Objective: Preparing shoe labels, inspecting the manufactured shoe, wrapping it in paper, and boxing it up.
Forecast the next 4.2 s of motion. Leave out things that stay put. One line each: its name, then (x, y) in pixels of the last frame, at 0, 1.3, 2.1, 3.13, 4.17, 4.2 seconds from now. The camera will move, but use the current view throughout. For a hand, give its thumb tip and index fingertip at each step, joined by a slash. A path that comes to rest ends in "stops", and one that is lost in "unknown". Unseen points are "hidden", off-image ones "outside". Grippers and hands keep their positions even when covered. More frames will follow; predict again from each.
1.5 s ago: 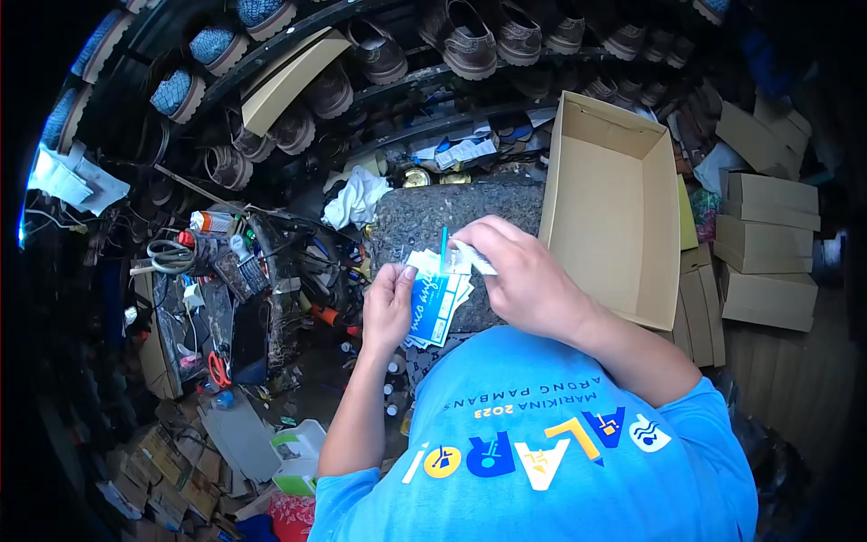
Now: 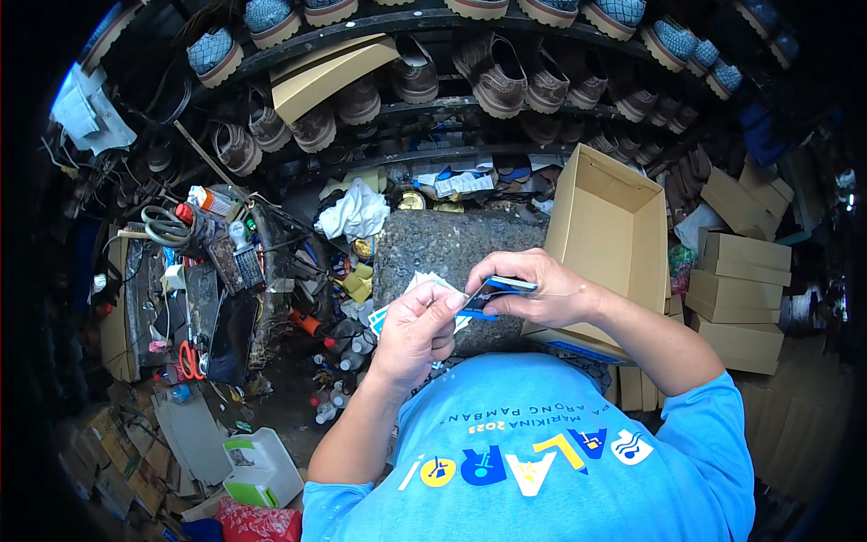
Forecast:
stack of teal and white labels: (413, 304) (407, 260) stops
bunch of black and blue hang tags: (504, 286) (444, 326) (485, 310) stops
left hand: (450, 296)/(466, 298) (382, 256)/(357, 238) (450, 305)/(447, 300) (448, 297)/(445, 300) (445, 294)/(445, 294) (445, 293)/(445, 293)
right hand: (488, 314)/(468, 285) (451, 329)/(445, 288) (468, 311)/(464, 289) (465, 308)/(466, 289) stops

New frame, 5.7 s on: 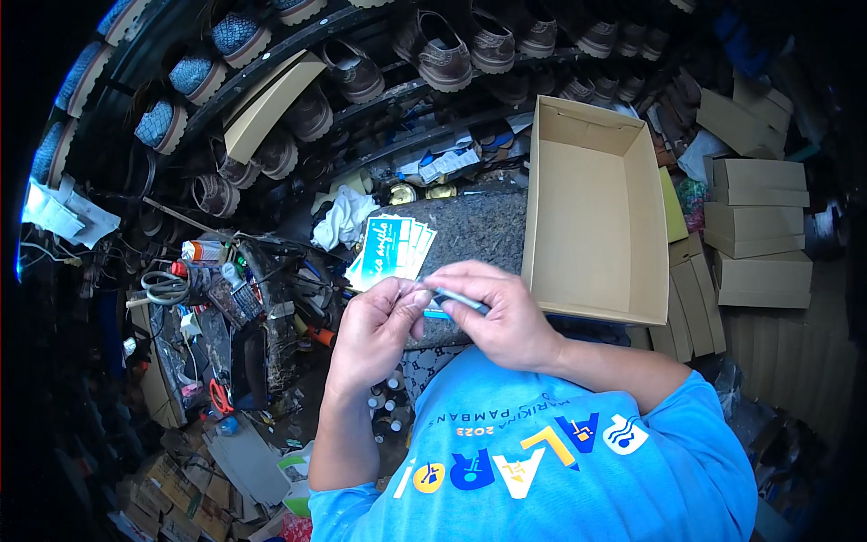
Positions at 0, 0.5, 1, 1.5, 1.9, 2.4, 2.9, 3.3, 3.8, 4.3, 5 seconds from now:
bunch of black and blue hang tags: (458, 298) (538, 228) (536, 203) (482, 303) (453, 351) (462, 298) (465, 293) (463, 296) (460, 328) (446, 318) (474, 313)
white-backed hang tag: (436, 313) (455, 296) (438, 306) stops
left hand: (424, 294)/(430, 297) (466, 319)/(452, 281) (430, 295)/(431, 288) (380, 323)/(378, 325) (379, 330)/(386, 332) (422, 310)/(419, 305) (424, 298)/(417, 291) (423, 299)/(415, 297) (422, 325)/(415, 315) (437, 351)/(425, 339) (412, 320)/(414, 313)
right hand: (449, 307)/(432, 284) (544, 225)/(568, 143) (536, 192)/(572, 103) (464, 320)/(435, 254) (451, 380)/(427, 322) (442, 306)/(433, 283) (445, 298)/(442, 275) (441, 305)/(436, 283) (459, 338)/(437, 313) (468, 367)/(441, 353) (456, 326)/(432, 303)

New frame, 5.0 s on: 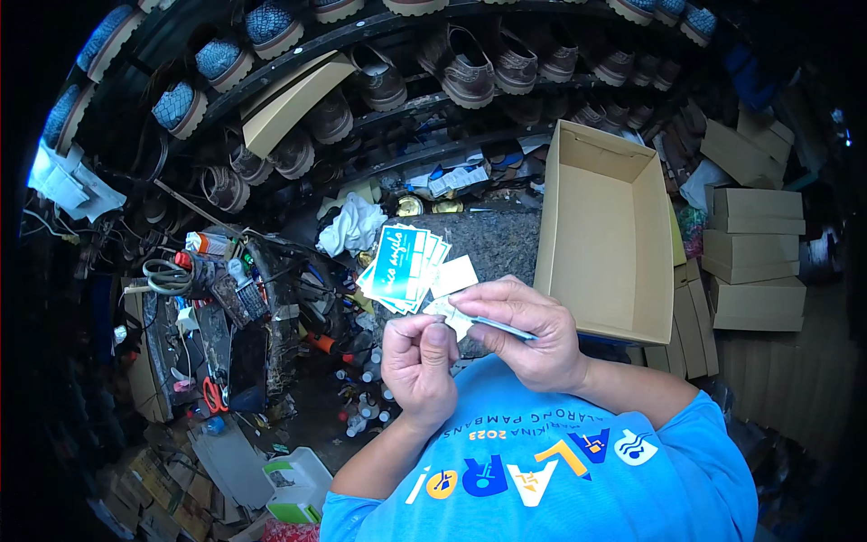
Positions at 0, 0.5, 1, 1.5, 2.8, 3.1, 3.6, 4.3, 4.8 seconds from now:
bunch of black and blue hang tags: (496, 325) (528, 224) (555, 229) (579, 233) (502, 307) (505, 306) (504, 311) (471, 308) (469, 313)
white-backed hang tag: hidden (480, 239) (498, 229) (510, 246) stops
left hand: (433, 329)/(434, 323) (409, 246)/(424, 249) (482, 218)/(482, 222) (490, 268)/(471, 259) (450, 311)/(446, 309) (464, 311)/(455, 304) (454, 302)/(450, 307) (422, 312)/(425, 316) (379, 333)/(379, 324)
right hand: (476, 338)/(456, 314) (518, 234)/(507, 154) (527, 223)/(473, 202) (573, 231)/(531, 199) (477, 312)/(474, 289) (479, 310)/(477, 287) (475, 314)/(473, 291) (466, 319)/(447, 281) (455, 341)/(429, 312)

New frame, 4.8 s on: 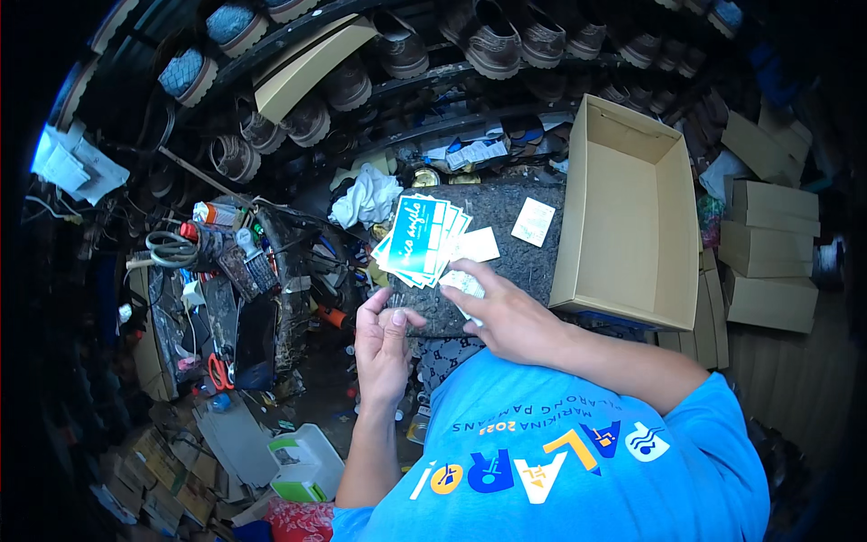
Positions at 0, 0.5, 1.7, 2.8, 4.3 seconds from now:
left hand: (396, 307)/(395, 298) (442, 299)/(441, 296) (394, 294)/(399, 305) (461, 299)/(458, 296) (404, 300)/(416, 302)
right hand: (475, 317)/(449, 286) (479, 297)/(467, 270) (489, 291)/(463, 247) (486, 301)/(473, 271) (478, 320)/(453, 280)

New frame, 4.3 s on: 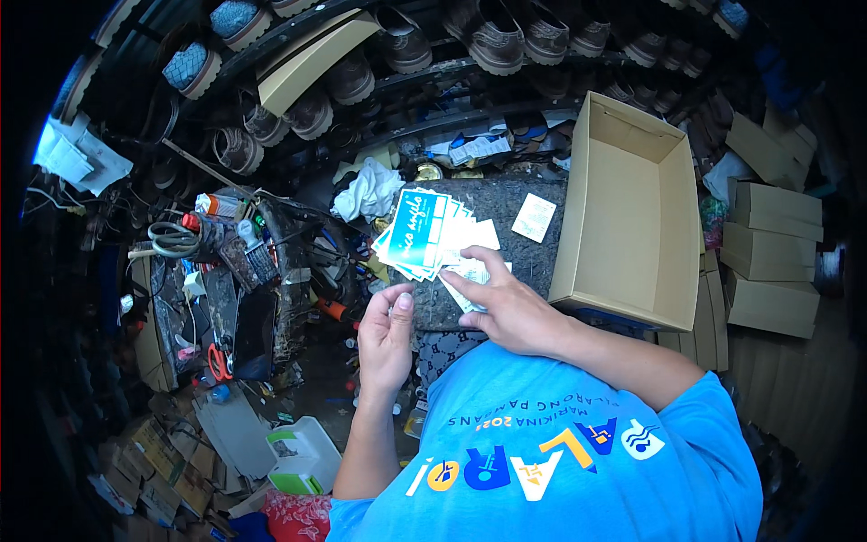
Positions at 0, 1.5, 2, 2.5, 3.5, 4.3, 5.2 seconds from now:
left hand: (402, 294)/(414, 296) (459, 288)/(458, 283) (459, 289)/(454, 279) (468, 292)/(466, 289) (464, 293)/(461, 292) (455, 286)/(449, 282) (410, 285)/(415, 283)
right hand: (475, 316)/(451, 276) (479, 282)/(466, 268) (480, 278)/(471, 263) (482, 275)/(477, 265) (483, 285)/(476, 268) (478, 293)/(466, 271) (471, 276)/(446, 226)

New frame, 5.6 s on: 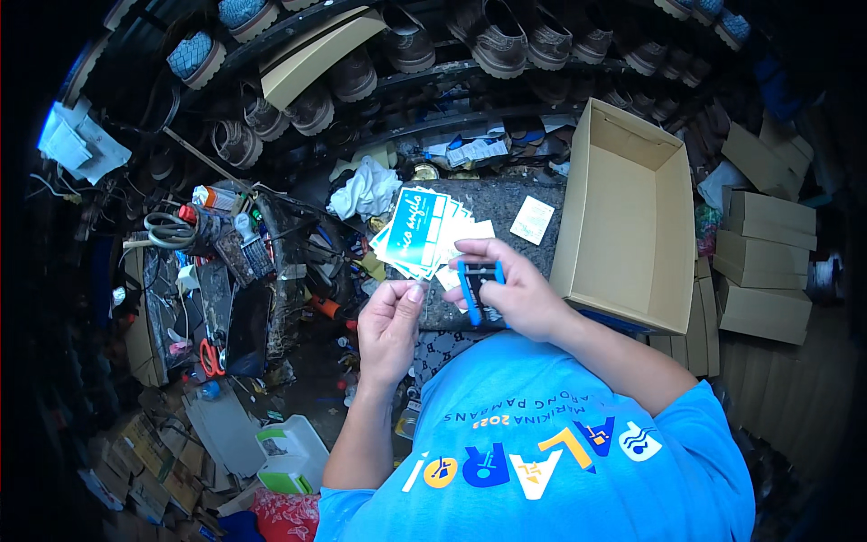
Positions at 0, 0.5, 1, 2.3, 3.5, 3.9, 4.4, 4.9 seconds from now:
bunch of black and blue hang tags: (480, 286) (489, 284) (489, 288) (492, 292) (492, 284) (500, 270) (507, 268) (515, 267)
black and blue hang tag: hidden hidden hidden hidden (479, 297) (454, 309) (432, 286) (432, 286)
left hand: (413, 290)/(422, 292) (445, 286)/(448, 293) (447, 283)/(451, 291) (442, 296)/(443, 299) (456, 308)/(446, 289) (445, 315)/(439, 321) (408, 335)/(379, 304) (363, 275)/(397, 251)
right hand: (474, 287)/(453, 254) (469, 294)/(470, 269) (470, 297)/(464, 271) (494, 299)/(471, 261) (474, 289)/(467, 268) (478, 276)/(473, 249) (487, 283)/(464, 232) (457, 332)/(449, 318)

